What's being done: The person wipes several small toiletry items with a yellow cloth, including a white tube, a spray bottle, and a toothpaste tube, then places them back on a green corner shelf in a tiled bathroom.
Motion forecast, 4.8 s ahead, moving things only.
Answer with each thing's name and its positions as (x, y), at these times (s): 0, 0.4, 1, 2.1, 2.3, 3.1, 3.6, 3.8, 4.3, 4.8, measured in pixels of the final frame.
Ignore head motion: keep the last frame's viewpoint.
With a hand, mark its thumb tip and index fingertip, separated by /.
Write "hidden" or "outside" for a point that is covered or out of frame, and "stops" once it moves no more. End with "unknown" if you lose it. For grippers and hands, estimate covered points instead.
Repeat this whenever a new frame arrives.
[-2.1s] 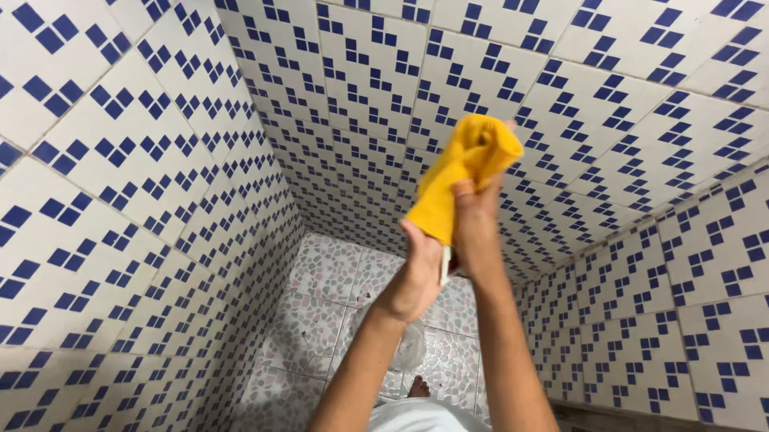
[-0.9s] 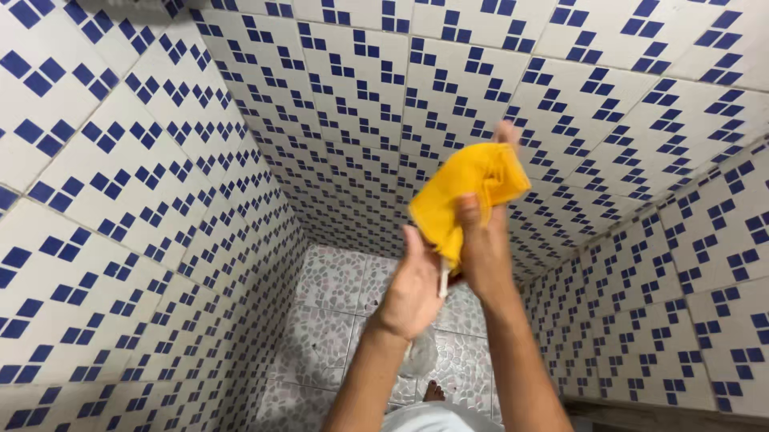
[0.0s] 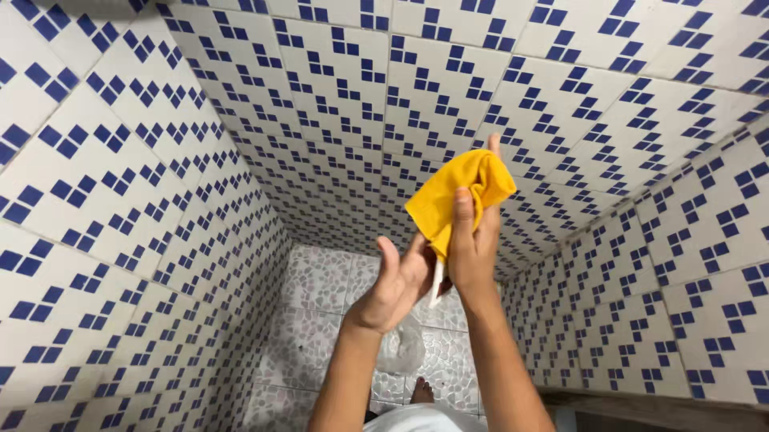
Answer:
yellow cloth: (457, 196) (368, 235) (420, 209) (433, 206) (416, 202) (422, 197) (417, 202) (407, 210) (373, 221) (405, 213)
white face wash tube with gold cap: (437, 276) (363, 187) (420, 273) (408, 229) (406, 182) (408, 183) (392, 210) (378, 203) (363, 184) (423, 181)
left hand: (377, 241)/(445, 218) (287, 231)/(350, 177) (354, 241)/(424, 210) (395, 226)/(400, 196) (373, 233)/(412, 198) (361, 235)/(390, 180) (358, 226)/(363, 173) (373, 218)/(357, 177) (319, 223)/(345, 177) (409, 257)/(400, 198)
right hand: (464, 191)/(491, 148) (371, 241)/(374, 188) (414, 208)/(447, 152) (425, 212)/(423, 204) (393, 221)/(408, 177) (401, 215)/(398, 190) (409, 230)/(413, 189) (407, 231)/(400, 191) (370, 245)/(371, 190) (399, 221)/(402, 179)

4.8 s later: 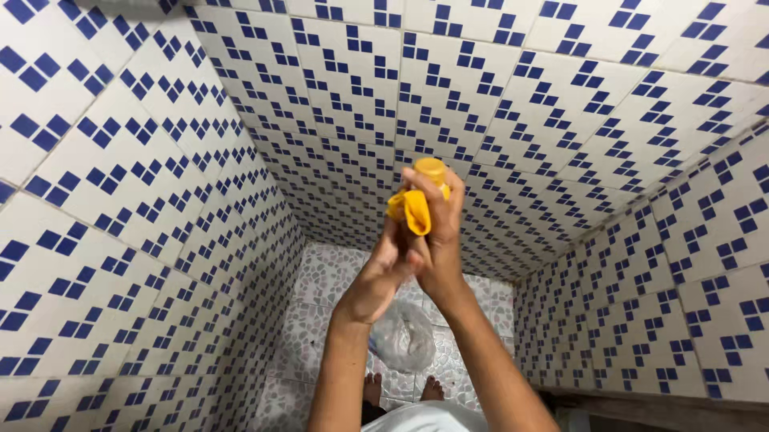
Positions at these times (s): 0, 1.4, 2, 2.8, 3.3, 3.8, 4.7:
yellow cloth: (412, 210) (426, 227) (448, 282) (430, 367) (419, 353) (415, 330) (415, 330)
white face wash tube with gold cap: (430, 178) hidden (420, 301) (421, 405) (403, 395) (406, 362) (324, 97)
left hand: (416, 253)/(407, 194) (401, 267)/(405, 214) (414, 313)/(424, 298) (424, 401)/(421, 396) (406, 399)/(402, 397) (400, 367)/(398, 357) (328, 151)/(317, 123)
right hand: (406, 218)/(409, 175) (428, 199)/(430, 175) (458, 216)/(447, 244) (440, 355)/(439, 351) (435, 360)/(437, 356) (415, 363)/(407, 352) (354, 141)/(340, 130)

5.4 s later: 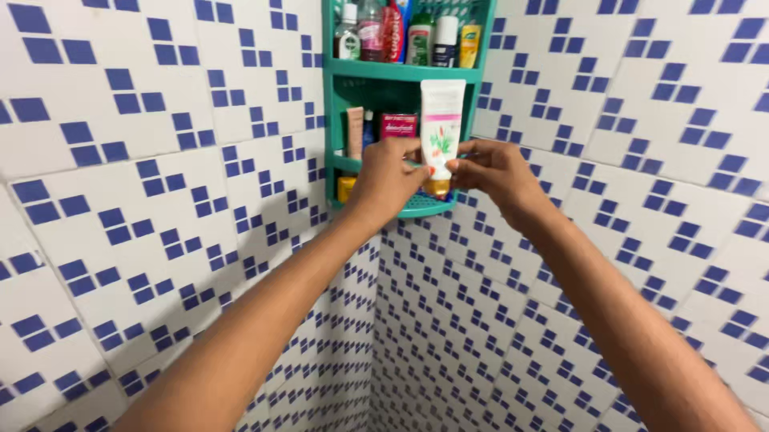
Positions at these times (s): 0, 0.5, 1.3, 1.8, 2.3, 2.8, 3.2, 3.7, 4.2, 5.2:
white face wash tube with gold cap: (441, 134) (414, 90) (446, 93) (456, 99) (461, 104) (456, 103) (458, 105) (457, 103) (460, 102) (461, 122)
left hand: (432, 164)/(433, 147) (411, 129)/(413, 114) (437, 123)/(439, 113) (449, 128)/(450, 122) (454, 126)/(453, 119) (454, 127)/(453, 117) (454, 127)/(450, 115) (454, 126)/(450, 114) (455, 128)/(452, 118) (458, 117)/(458, 113)
right hand: (453, 159)/(445, 154) (427, 125)/(427, 121) (450, 122)/(458, 117) (458, 125)/(466, 122) (463, 130)/(470, 128) (461, 128)/(469, 127) (460, 131)/(473, 132) (459, 131)/(471, 129) (461, 129)/(469, 127) (476, 141)/(477, 139)

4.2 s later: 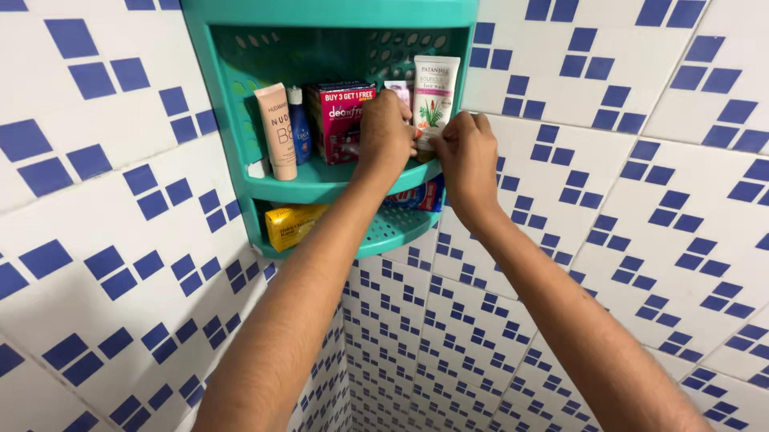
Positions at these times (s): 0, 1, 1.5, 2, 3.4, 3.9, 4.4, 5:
white face wash tube with gold cap: (433, 100) outside stops
left hand: (415, 128)/(408, 114) (427, 119)/(427, 113) (486, 257)/(486, 252) outside outside outside outside outside
right hand: (436, 138)/(449, 135) (463, 155)/(463, 150) (522, 261)/(520, 258) outside outside outside outside outside

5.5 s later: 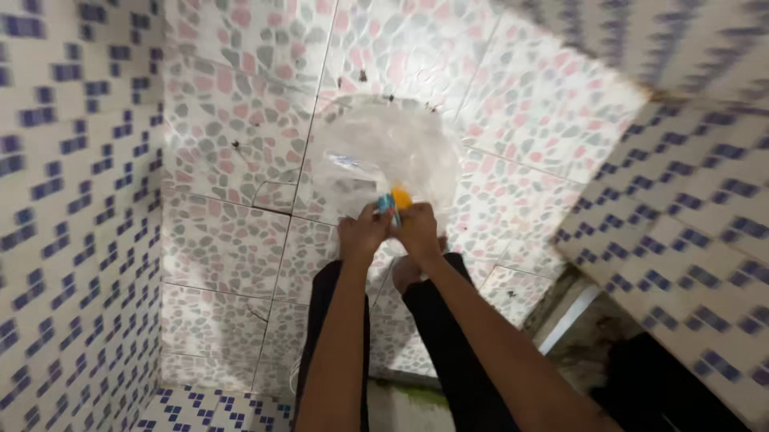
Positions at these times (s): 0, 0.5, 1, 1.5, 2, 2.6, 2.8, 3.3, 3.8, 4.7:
yellow cloth: (400, 198) (407, 171) hidden hidden hidden hidden hidden hidden hidden hidden
left hand: (391, 214)/(377, 212) (375, 200)/(380, 200) unknown
right hand: (385, 224)/(400, 223) (408, 190)/(405, 170) unknown

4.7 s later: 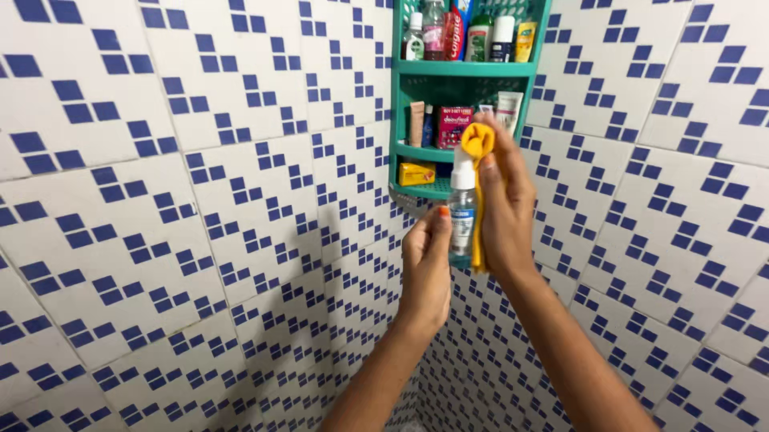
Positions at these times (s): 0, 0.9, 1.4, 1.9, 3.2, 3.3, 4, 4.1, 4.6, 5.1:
yellow cloth: (478, 162) (475, 169) (433, 214) (462, 197) (463, 230) (479, 226) (442, 273) (447, 274) (475, 237) (415, 277)
small clear blue spray bottle with white cap: (461, 216) (460, 223) (446, 188) (451, 244) (452, 233) (463, 263) (413, 210) (422, 214) (457, 258) (402, 212)
left hand: (441, 214)/(462, 210) (438, 213)/(460, 203) (422, 212)/(435, 194) (428, 228)/(440, 221) (437, 223)/(446, 192) (454, 237)/(461, 202) (401, 210)/(390, 190) (420, 221)/(418, 209) (448, 257)/(437, 217) (358, 226)/(390, 186)
right hand: (486, 157)/(485, 117) (485, 176)/(478, 133) (443, 245)/(432, 201) (474, 199)/(455, 163) (467, 229)/(474, 177) (484, 218)/(491, 168) (442, 271)/(444, 220) (446, 267)/(452, 215) (473, 234)/(467, 178) (420, 293)/(420, 230)

